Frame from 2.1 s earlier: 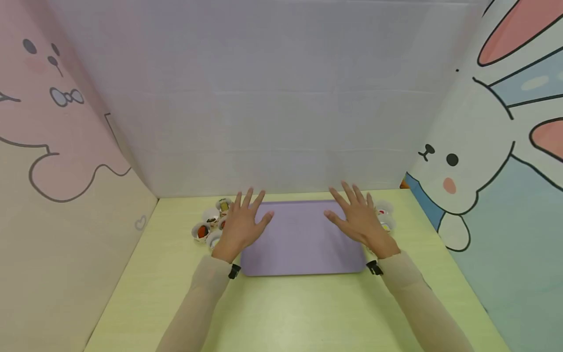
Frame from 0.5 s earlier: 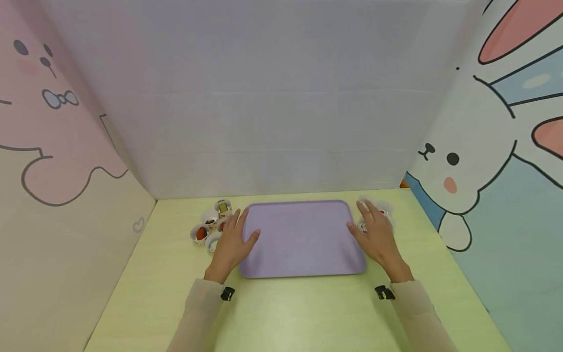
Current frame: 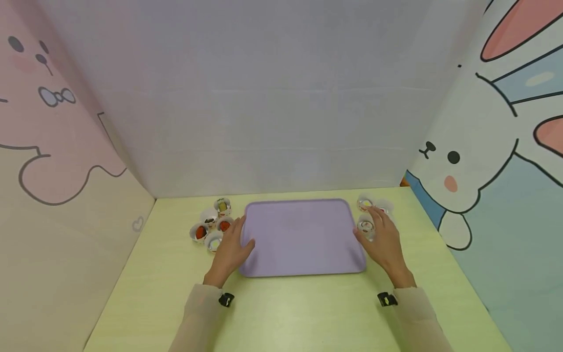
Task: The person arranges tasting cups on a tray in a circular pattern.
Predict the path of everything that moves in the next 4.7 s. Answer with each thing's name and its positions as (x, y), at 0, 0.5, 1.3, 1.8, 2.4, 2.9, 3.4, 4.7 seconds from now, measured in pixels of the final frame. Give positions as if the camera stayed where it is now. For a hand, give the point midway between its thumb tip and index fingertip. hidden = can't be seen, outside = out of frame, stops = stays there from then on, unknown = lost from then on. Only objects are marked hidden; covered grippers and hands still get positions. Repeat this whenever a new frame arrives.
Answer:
small paper cup with red piece: hidden (375, 241) (375, 241) (375, 241) (375, 241) (374, 242) (374, 242) (370, 223)
right hand: (360, 220) (369, 226) (374, 232) (373, 234) (372, 238) (373, 240) (372, 241) (369, 221)

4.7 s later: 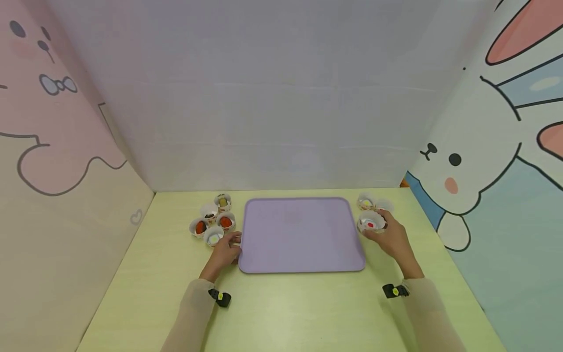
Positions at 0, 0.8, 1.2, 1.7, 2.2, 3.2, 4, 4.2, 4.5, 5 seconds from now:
small paper cup with red piece: (371, 222) (355, 203) (339, 201) (318, 201) (307, 199) (301, 202) stops
right hand: (369, 221) (351, 202) (335, 201) (315, 202) (304, 201) (299, 204) (298, 204) (299, 205) (300, 203) (307, 195)

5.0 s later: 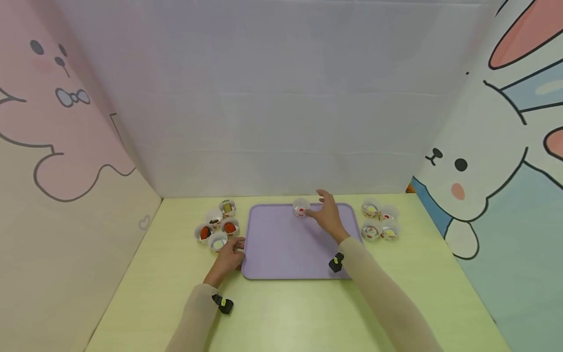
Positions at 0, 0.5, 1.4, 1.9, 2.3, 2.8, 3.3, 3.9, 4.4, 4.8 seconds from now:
right hand: (310, 200) (320, 197) (357, 207) (374, 216) (379, 222) (383, 227) (389, 228) stops

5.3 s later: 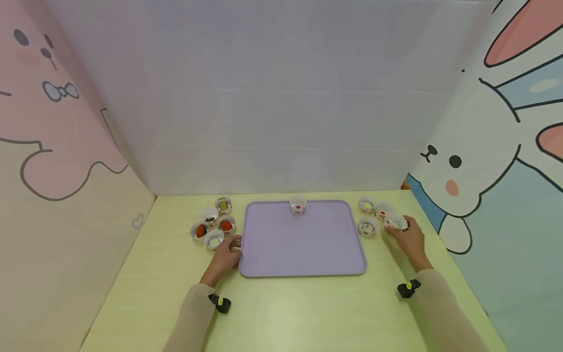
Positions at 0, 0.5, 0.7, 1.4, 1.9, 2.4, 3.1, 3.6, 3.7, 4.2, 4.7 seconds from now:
small paper cup with pale yellow piece: (395, 223) (395, 214) (391, 210) (370, 202) (351, 197) (337, 199) (324, 205) (320, 208) (319, 210) stops
right hand: (394, 222) (392, 213) (389, 210) (367, 200) (348, 196) (334, 200) (321, 206) (318, 210) stops

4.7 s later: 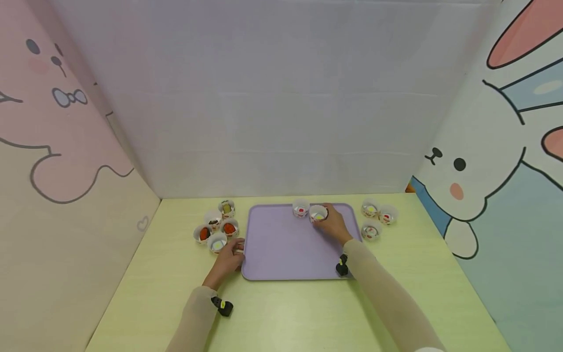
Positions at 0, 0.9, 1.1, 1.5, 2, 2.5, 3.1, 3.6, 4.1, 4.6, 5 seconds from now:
right hand: (317, 215) (317, 214) (318, 213) (320, 207) (322, 201) (330, 197) (347, 199) (363, 203) (373, 209) unknown

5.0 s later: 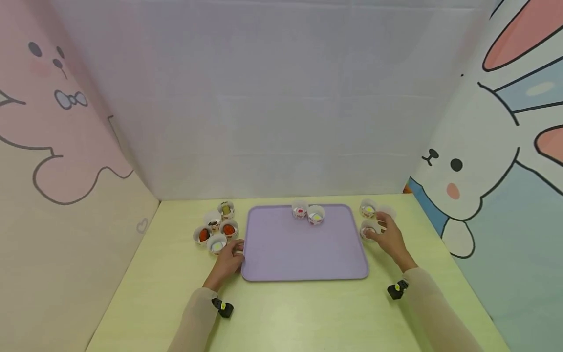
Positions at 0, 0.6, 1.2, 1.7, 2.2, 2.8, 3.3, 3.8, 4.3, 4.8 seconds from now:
small paper cup with whitish contents: (369, 230) (370, 229) (369, 228) (370, 229) (373, 228) (375, 223) (373, 219) (368, 216) (355, 218) (344, 220)
right hand: (370, 221) (367, 225) (366, 227) (367, 229) (371, 226) (373, 222) (370, 217) (364, 215) (351, 217) (341, 220)

